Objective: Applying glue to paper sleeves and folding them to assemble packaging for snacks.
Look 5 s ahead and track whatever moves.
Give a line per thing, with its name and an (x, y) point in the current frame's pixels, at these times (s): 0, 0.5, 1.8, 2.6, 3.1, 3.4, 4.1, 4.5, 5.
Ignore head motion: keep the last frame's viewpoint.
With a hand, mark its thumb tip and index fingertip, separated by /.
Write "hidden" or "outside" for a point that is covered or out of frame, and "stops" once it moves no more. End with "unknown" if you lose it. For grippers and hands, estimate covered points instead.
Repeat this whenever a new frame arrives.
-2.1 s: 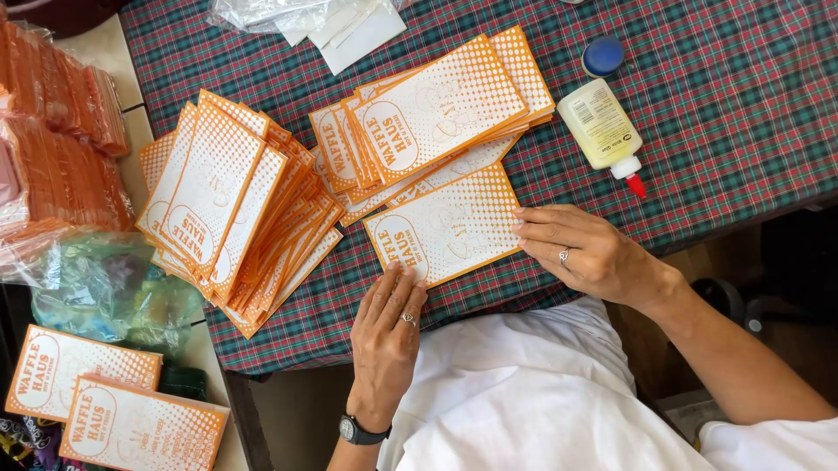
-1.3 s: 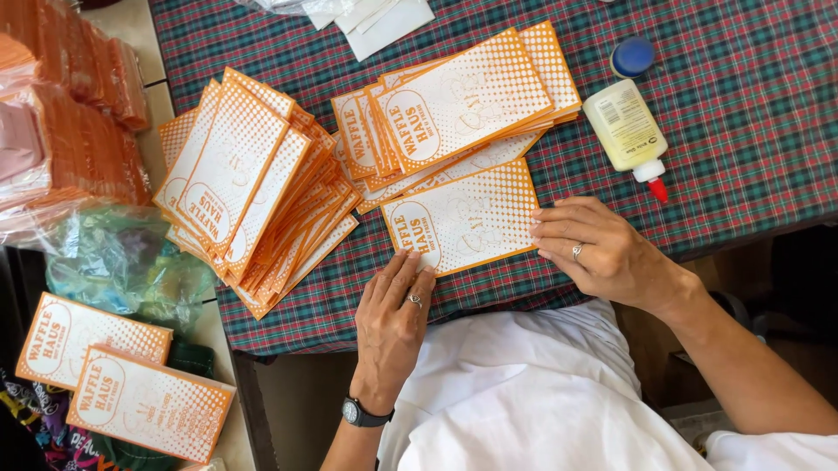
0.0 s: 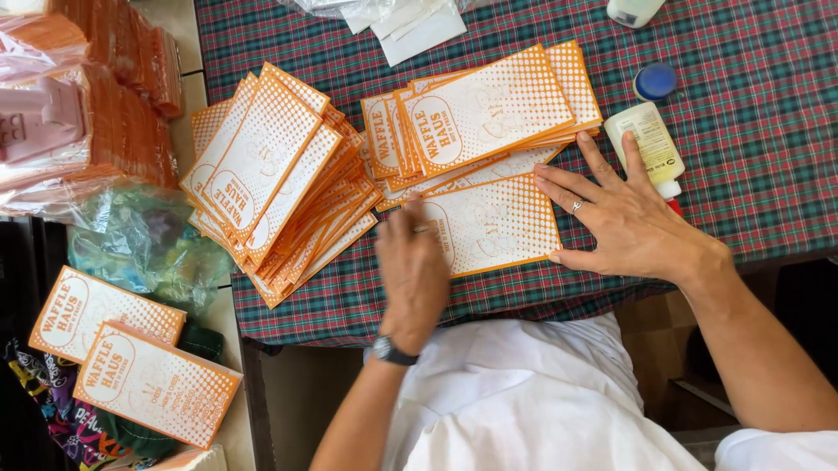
glue bottle with red tip: (647, 148) (647, 148) (647, 148) (647, 148) (662, 169) (616, 180) (625, 218) (648, 233) (569, 260)
orange and white paper sleeve: (482, 226) (486, 225) (285, 144) stops
orange and white paper sleeve: (487, 109) (484, 109) (477, 224) (484, 222) (474, 219) stops
left hand: (414, 241)/(412, 196) (533, 300)/(492, 222) (497, 271)/(489, 222) (533, 223)/(525, 193) (544, 262)/(507, 231) (552, 262)/(516, 201) (547, 286)/(507, 238) (532, 260)/(504, 236) (528, 211)/(506, 231)
right hand: (561, 258)/(537, 174) (544, 160)/(528, 127) (584, 240)/(559, 203) (666, 167)/(725, 114) (634, 198)/(657, 156) (600, 201)/(625, 172) (609, 238)/(627, 209) (629, 256)/(653, 232) (550, 273)/(567, 251)

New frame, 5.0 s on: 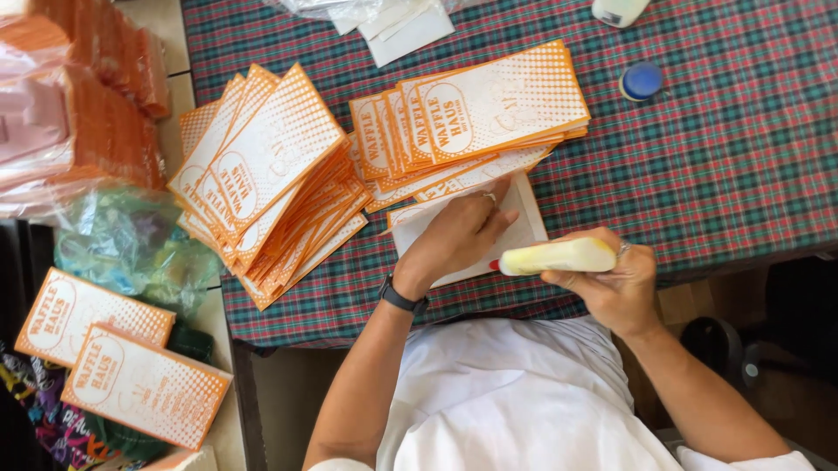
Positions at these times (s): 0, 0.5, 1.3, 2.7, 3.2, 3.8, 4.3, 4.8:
glue bottle with red tip: (559, 258) (548, 240) (640, 178) stops
orange and white paper sleeve: (465, 222) (459, 223) (469, 226) (469, 233) (473, 230) (269, 179) (249, 145) (249, 145)
orange and white paper sleeve: (501, 101) (501, 101) (501, 101) (501, 101) (501, 101) (494, 184) (480, 227) (472, 229)
left hand: (518, 209)/(497, 230) (513, 200)/(515, 221) (443, 286)/(454, 273) (491, 218)/(492, 183) (407, 228)/(378, 209) (228, 268)/(233, 206) (470, 281)/(453, 222) (536, 328)/(530, 302)
right hand: (541, 271)/(557, 248) (540, 264)/(553, 239) (548, 259)/(542, 242) (546, 256)/(517, 180) (548, 244)/(524, 187) (544, 216)/(503, 198) (573, 248)/(547, 201) (568, 234)/(542, 180)

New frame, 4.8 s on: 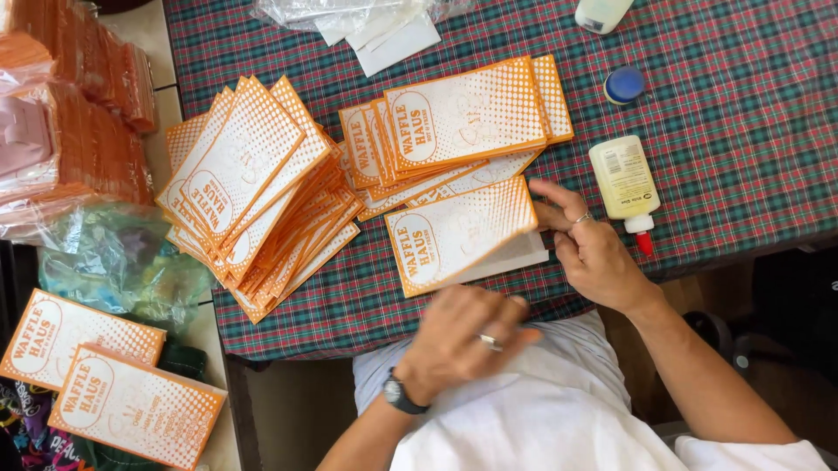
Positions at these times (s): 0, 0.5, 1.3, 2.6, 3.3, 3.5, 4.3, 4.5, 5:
glue bottle with red tip: (625, 181) (625, 181) (655, 168) (603, 215) (618, 242) (586, 254) (589, 209) (629, 172) (633, 175)
orange and white paper sleeve: (463, 235) (467, 228) (464, 228) (460, 224) (460, 221) (457, 212) (449, 202) (463, 225) (472, 235)
left hand: (531, 332)/(524, 306) (508, 221)/(526, 191) (535, 272)/(522, 195) (539, 292)/(501, 180) (528, 265)/(502, 180) (495, 257)/(501, 188) (503, 226)/(509, 214) (518, 251)/(513, 239) (446, 294)/(450, 285)
right hand: (557, 237)/(530, 185) (542, 264)/(537, 229) (649, 189)/(667, 130) (581, 231)/(605, 208) (597, 260)/(622, 235) (550, 273)/(574, 247) (591, 223)/(595, 185) (623, 164)/(627, 153) (567, 247)/(560, 240)

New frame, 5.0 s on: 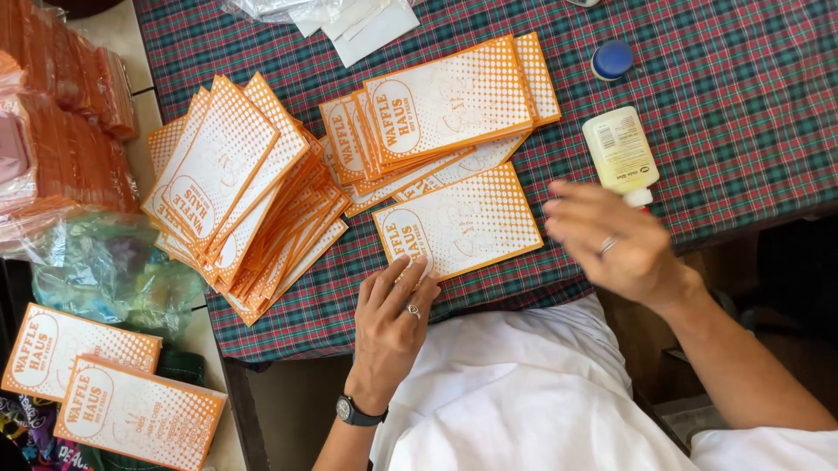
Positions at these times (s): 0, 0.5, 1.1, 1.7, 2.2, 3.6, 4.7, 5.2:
orange and white paper sleeve: (458, 224) (454, 221) (455, 221) (453, 223) (456, 226) (213, 157) (222, 158) (222, 158)
orange and white paper sleeve: (449, 99) (449, 99) (449, 99) (449, 99) (449, 99) (460, 229) (455, 220) (451, 212)
left hand: (435, 285)/(438, 276) (431, 282)/(434, 272) (431, 283)/(433, 273) (466, 247)/(442, 250) (412, 226)/(403, 218) (283, 178)/(231, 153) (482, 224)/(504, 184) (533, 262)/(507, 184)
right hand: (554, 231)/(546, 224) (534, 251)/(529, 240) (526, 244)/(531, 240) (539, 252)/(502, 176) (543, 254)/(500, 171) (510, 258)/(493, 237) (543, 237)/(525, 223) (546, 233)/(537, 232)

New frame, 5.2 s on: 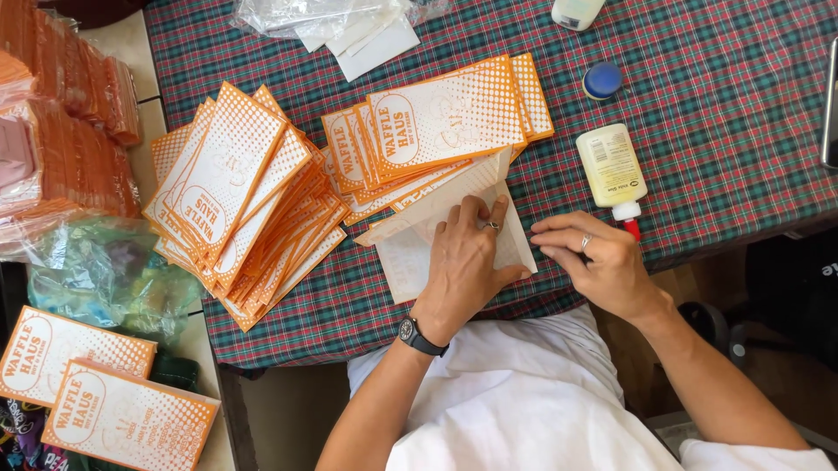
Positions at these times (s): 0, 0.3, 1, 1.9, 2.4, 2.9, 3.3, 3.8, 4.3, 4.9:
glue bottle with red tip: (611, 169) (611, 169) (611, 169) (590, 173) (562, 160) (593, 208) (582, 198) (590, 240) (586, 252) (590, 249)
orange and white paper sleeve: (448, 225) (445, 228) (447, 223) (438, 213) stops
left hand: (527, 275)/(502, 199) (527, 279)/(502, 198) (536, 287)/(503, 197) (513, 271)/(482, 190) (516, 286)/(482, 191) (517, 299)/(492, 198) (531, 297)/(488, 192) (517, 275)/(498, 218) (519, 301)/(491, 214) (499, 277)/(490, 213)
right hand: (540, 247)/(531, 245) (531, 261)/(526, 244) (527, 246)/(528, 225) (577, 195)/(599, 157) (552, 170)/(574, 155) (588, 222)/(607, 202) (576, 213)/(590, 194) (588, 257)/(596, 229) (581, 271)/(587, 241) (585, 267)/(598, 239)

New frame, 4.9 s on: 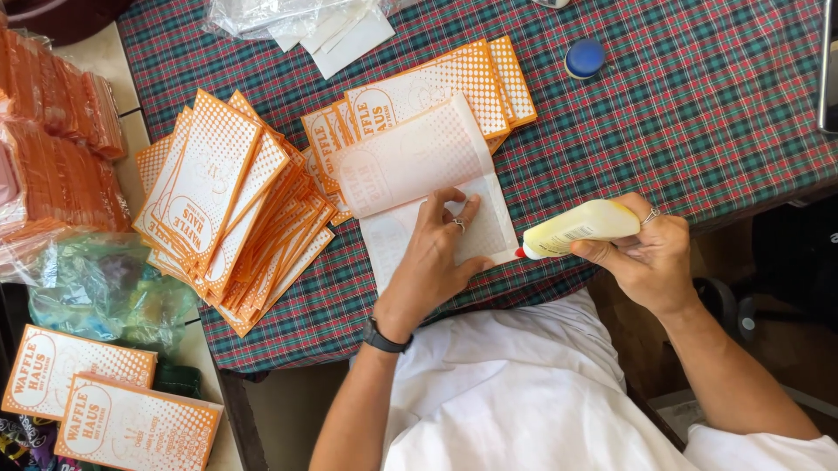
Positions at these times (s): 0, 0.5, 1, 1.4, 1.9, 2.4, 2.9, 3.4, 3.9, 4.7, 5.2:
glue bottle with red tip: (580, 229) (485, 265) (501, 230) (603, 148) stops
orange and white paper sleeve: (424, 198) (425, 195) (423, 194) (421, 193) (426, 191) (430, 201) (447, 235) (440, 235) stops
left hand: (490, 263)/(477, 198) (459, 230)/(474, 200) (445, 206)/(477, 213) (444, 188)/(425, 168) (424, 169)/(379, 129) (444, 195)/(397, 98) (442, 294)/(438, 282) (420, 287)/(426, 277) (415, 289)/(424, 279) (410, 285)/(420, 277) (416, 289)/(424, 280)
right hand: (575, 247)/(588, 218) (473, 281)/(482, 253) (502, 244)/(512, 214) (600, 137)/(613, 110) (568, 159)/(578, 132) (572, 158)/(580, 133) (559, 218)/(561, 204) (512, 254)/(502, 259) (512, 265)/(505, 270) (507, 267)/(502, 269) (509, 258)/(505, 260)

